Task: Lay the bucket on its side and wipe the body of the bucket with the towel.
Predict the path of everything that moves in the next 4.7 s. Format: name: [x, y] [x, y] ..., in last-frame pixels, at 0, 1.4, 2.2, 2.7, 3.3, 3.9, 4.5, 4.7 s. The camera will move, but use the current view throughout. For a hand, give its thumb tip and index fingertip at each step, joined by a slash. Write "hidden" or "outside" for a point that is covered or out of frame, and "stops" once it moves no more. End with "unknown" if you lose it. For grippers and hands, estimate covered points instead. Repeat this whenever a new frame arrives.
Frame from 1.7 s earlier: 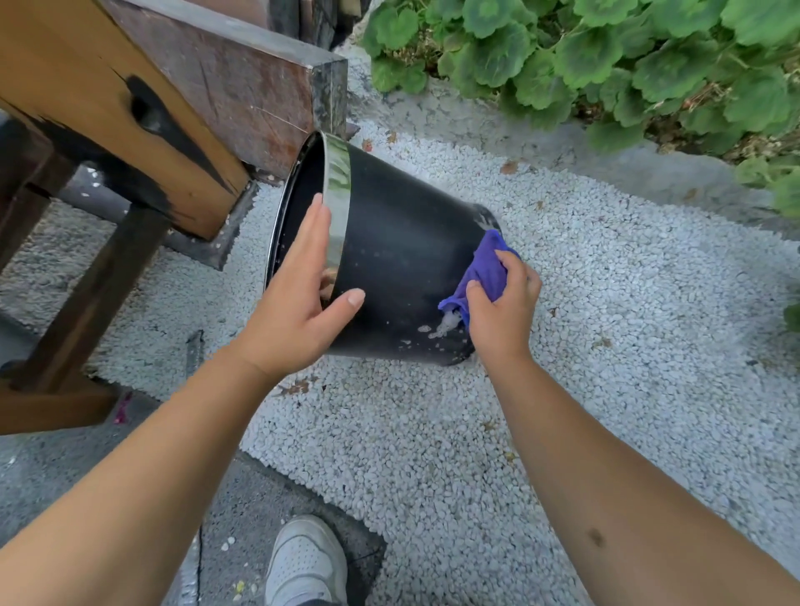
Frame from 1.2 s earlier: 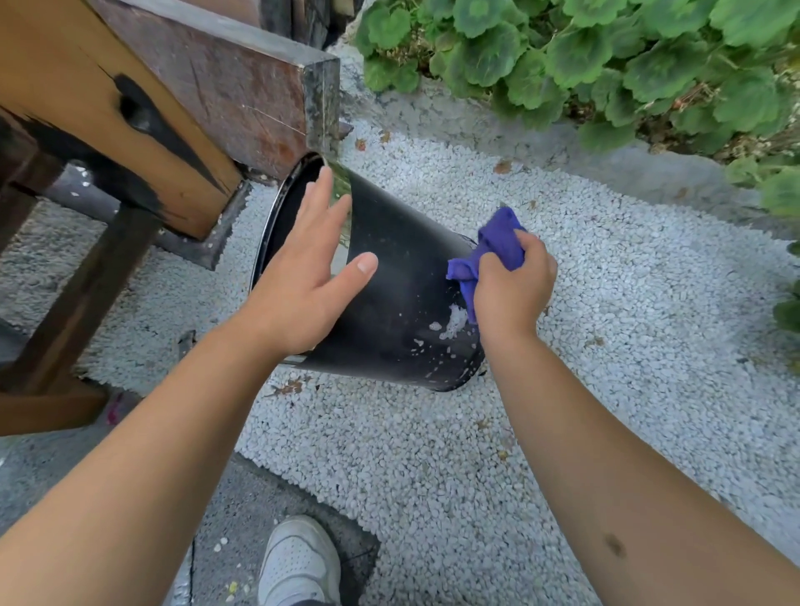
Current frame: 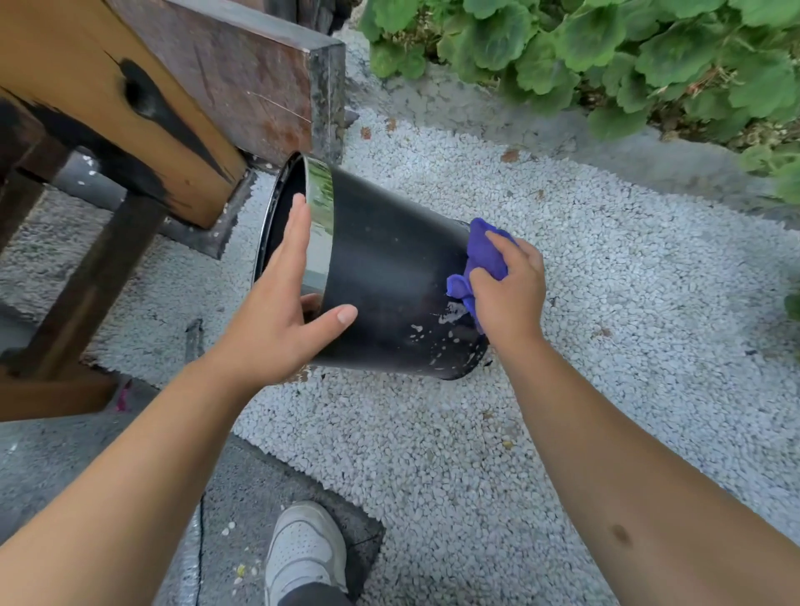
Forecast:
black bucket with silver rim: [372, 272] [385, 265] [383, 263] [381, 263] [384, 260] [367, 252] [392, 248] [387, 248]
purple towel: [482, 259] [480, 249] [484, 278] [484, 246] [462, 176] [454, 232] [496, 216] [488, 213]
left hand: [358, 298]/[305, 196] [350, 210]/[324, 163] [342, 196]/[345, 163] [337, 265]/[272, 155] [332, 219]/[319, 147] [306, 190]/[301, 148] [333, 252]/[303, 152] [328, 213]/[291, 107]
right hand: [480, 273]/[488, 237] [478, 267]/[480, 229] [472, 305]/[479, 264] [476, 267]/[485, 227] [464, 200]/[464, 143] [452, 256]/[449, 214] [502, 229]/[492, 198] [495, 221]/[473, 196]

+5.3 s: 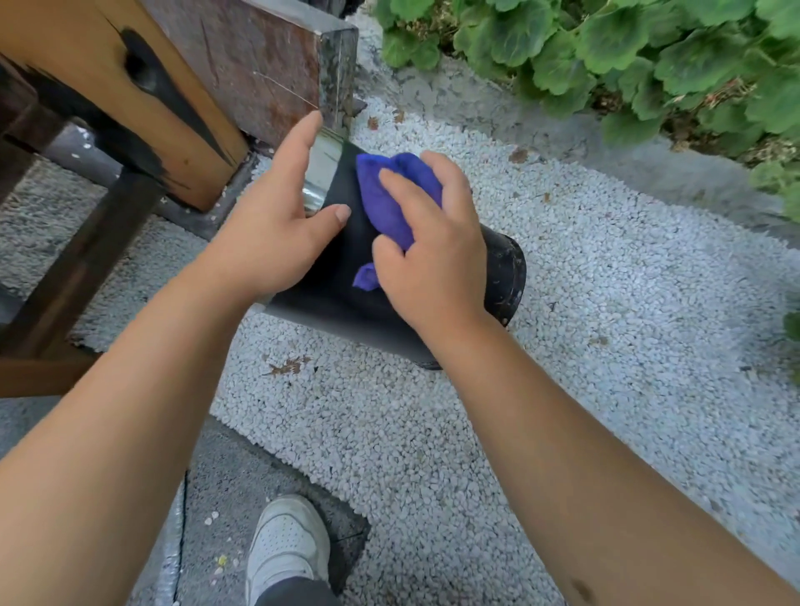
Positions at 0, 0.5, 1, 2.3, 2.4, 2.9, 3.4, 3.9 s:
black bucket with silver rim: [362, 256] [384, 245] [416, 235] [406, 220] [403, 219] [400, 246] stops
purple towel: [390, 206] [503, 224] [535, 234] [499, 279] [500, 274] [506, 269] [497, 263] [477, 302]
left hand: [335, 208]/[311, 121] [310, 220]/[298, 159] [376, 213]/[366, 160] [344, 232]/[305, 165] [327, 246]/[300, 230] [373, 231]/[354, 152] [359, 246]/[342, 165] [357, 249]/[344, 164]
right hand: [391, 239]/[386, 179] [500, 248]/[495, 210] [536, 256]/[535, 215] [474, 303]/[503, 267] [477, 299]/[503, 261] [491, 285]/[511, 247] [486, 282]/[505, 246] [455, 324]/[481, 287]

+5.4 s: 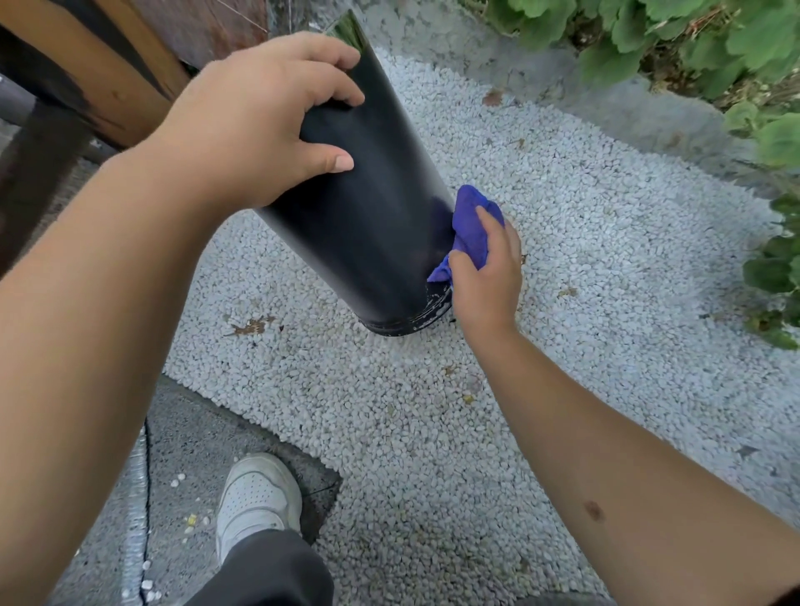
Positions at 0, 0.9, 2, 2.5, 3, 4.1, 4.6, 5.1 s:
black bucket with silver rim: [360, 190] [338, 179] [352, 159] [352, 183] [356, 180] [339, 198] stops
purple towel: [469, 229] [467, 188] [493, 173] [480, 171] [489, 180] [477, 188] [478, 196] [452, 252]
left hand: [343, 154]/[354, 88] [286, 182]/[253, 67] [272, 128]/[250, 122] [328, 164]/[291, 30] [333, 154]/[293, 10] [302, 161]/[261, 93] [319, 167]/[279, 54] [310, 151]/[285, 52]
right hand: [460, 254]/[476, 209] [460, 210]/[475, 163] [478, 207]/[500, 156] [475, 186]/[485, 146] [478, 208]/[495, 160] [463, 217]/[487, 167] [462, 225]/[489, 175] [422, 278]/[463, 234]

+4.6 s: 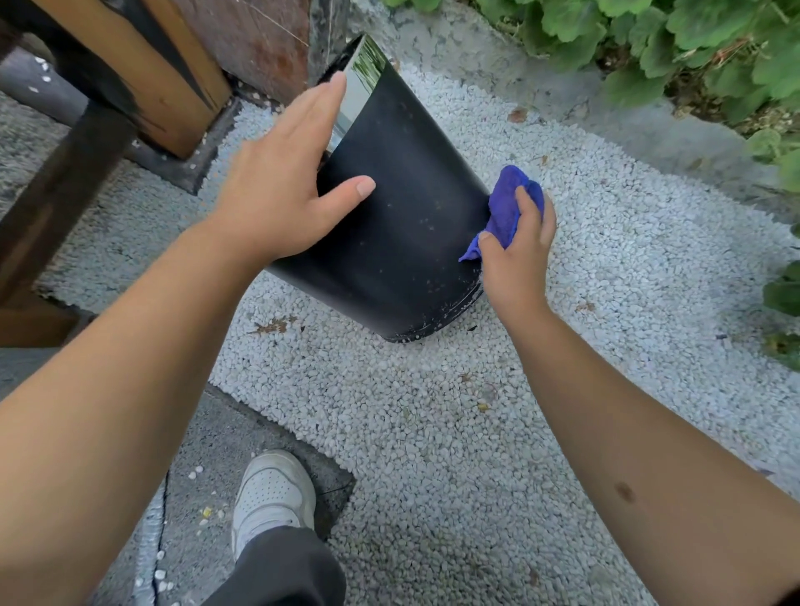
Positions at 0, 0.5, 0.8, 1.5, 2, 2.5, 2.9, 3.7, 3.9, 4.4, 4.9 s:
black bucket with silver rim: [385, 202] [384, 205] [381, 193] [354, 218] [364, 207] [363, 213] [355, 208] [391, 207] [382, 195] [410, 208] [413, 177]
purple towel: [505, 209] [478, 262] [477, 260] [472, 214] [472, 257] [459, 254] [475, 204] [496, 194] [504, 189] [524, 228] [529, 205]
left hand: [363, 175]/[333, 70] [357, 161]/[339, 68] [311, 211]/[311, 181] [324, 195]/[321, 118] [347, 164]/[349, 85] [305, 232]/[295, 164] [296, 155]/[310, 110] [387, 141]/[366, 73] [386, 106]/[362, 42] [420, 113]/[401, 59] [393, 163]/[378, 53]
right hand: [489, 236]/[516, 189] [447, 286]/[490, 245] [450, 290]/[488, 240] [464, 247]/[481, 193] [451, 289]/[481, 239] [443, 296]/[462, 236] [468, 238]/[477, 181] [497, 222]/[495, 169] [497, 223]/[505, 163] [505, 260]/[533, 212] [515, 234]/[547, 182]

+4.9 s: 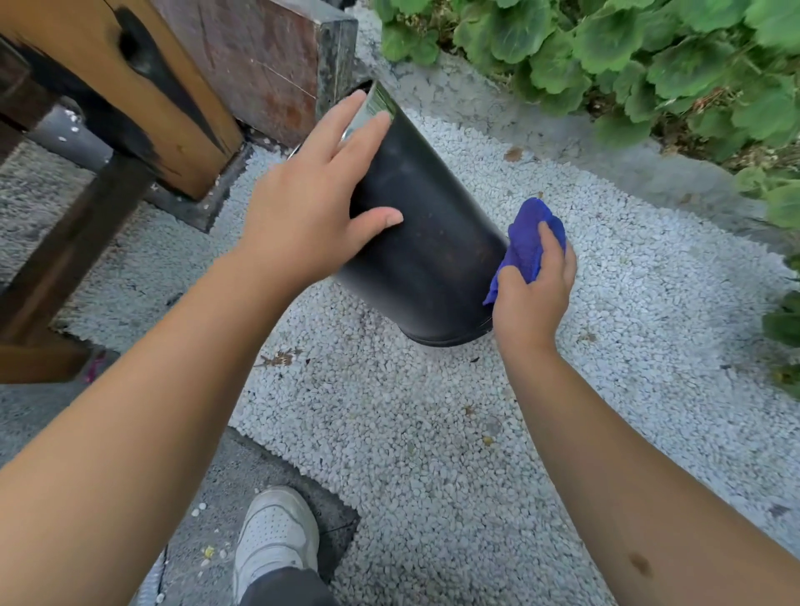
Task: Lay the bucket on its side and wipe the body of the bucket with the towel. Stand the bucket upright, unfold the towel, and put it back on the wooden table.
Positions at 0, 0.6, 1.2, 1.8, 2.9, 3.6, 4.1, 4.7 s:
black bucket with silver rim: [412, 222] [420, 217] [393, 209] [395, 207] [411, 205] [477, 244] [466, 233] [439, 179]
purple towel: [525, 244] [526, 266] [512, 204] [504, 234] [362, 395] [660, 262] [608, 278] [565, 229]
left hand: [394, 211]/[379, 116] [400, 181]/[390, 91] [354, 200]/[327, 103] [391, 234]/[359, 114] [382, 207]/[378, 126] [404, 278]/[376, 214] [362, 252]/[371, 247] [347, 166]/[346, 182]
right hand: [512, 272]/[541, 222] [499, 294]/[537, 244] [499, 238]/[526, 182] [479, 270]/[514, 218] [379, 414]/[352, 381] [628, 224]/[640, 257] [587, 233]/[617, 244] [542, 157]/[569, 209]

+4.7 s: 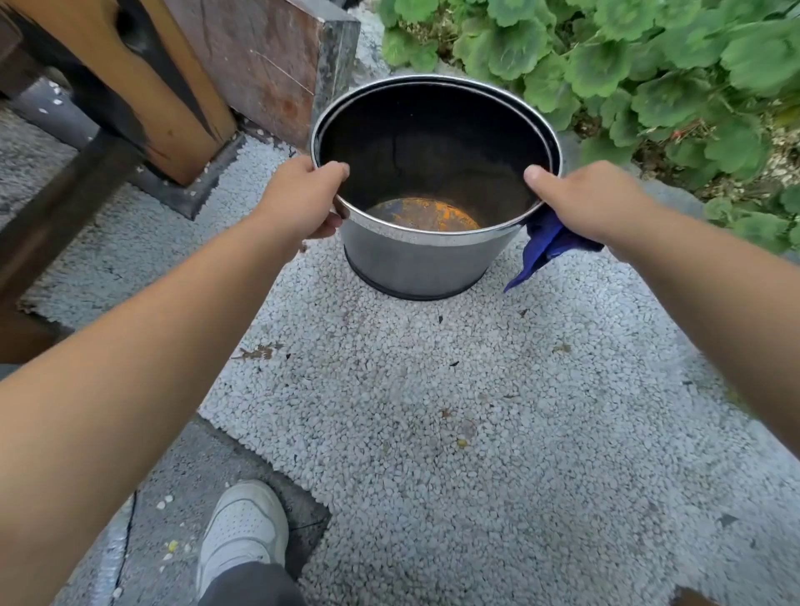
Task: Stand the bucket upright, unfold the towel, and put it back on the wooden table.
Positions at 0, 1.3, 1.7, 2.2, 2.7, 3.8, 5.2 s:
purple towel: [548, 242] [452, 355] [452, 338] [440, 296] [489, 317] hidden hidden
left hand: [342, 164]/[340, 180] [432, 342]/[421, 353] [393, 316]/[396, 326] [408, 148]/[418, 171] [302, 264]/[312, 277] unknown
right hand: [531, 172]/[552, 223] [490, 362]/[472, 314] [524, 330]/[513, 321] [495, 418]/[479, 386] [579, 265]/[462, 285] unknown

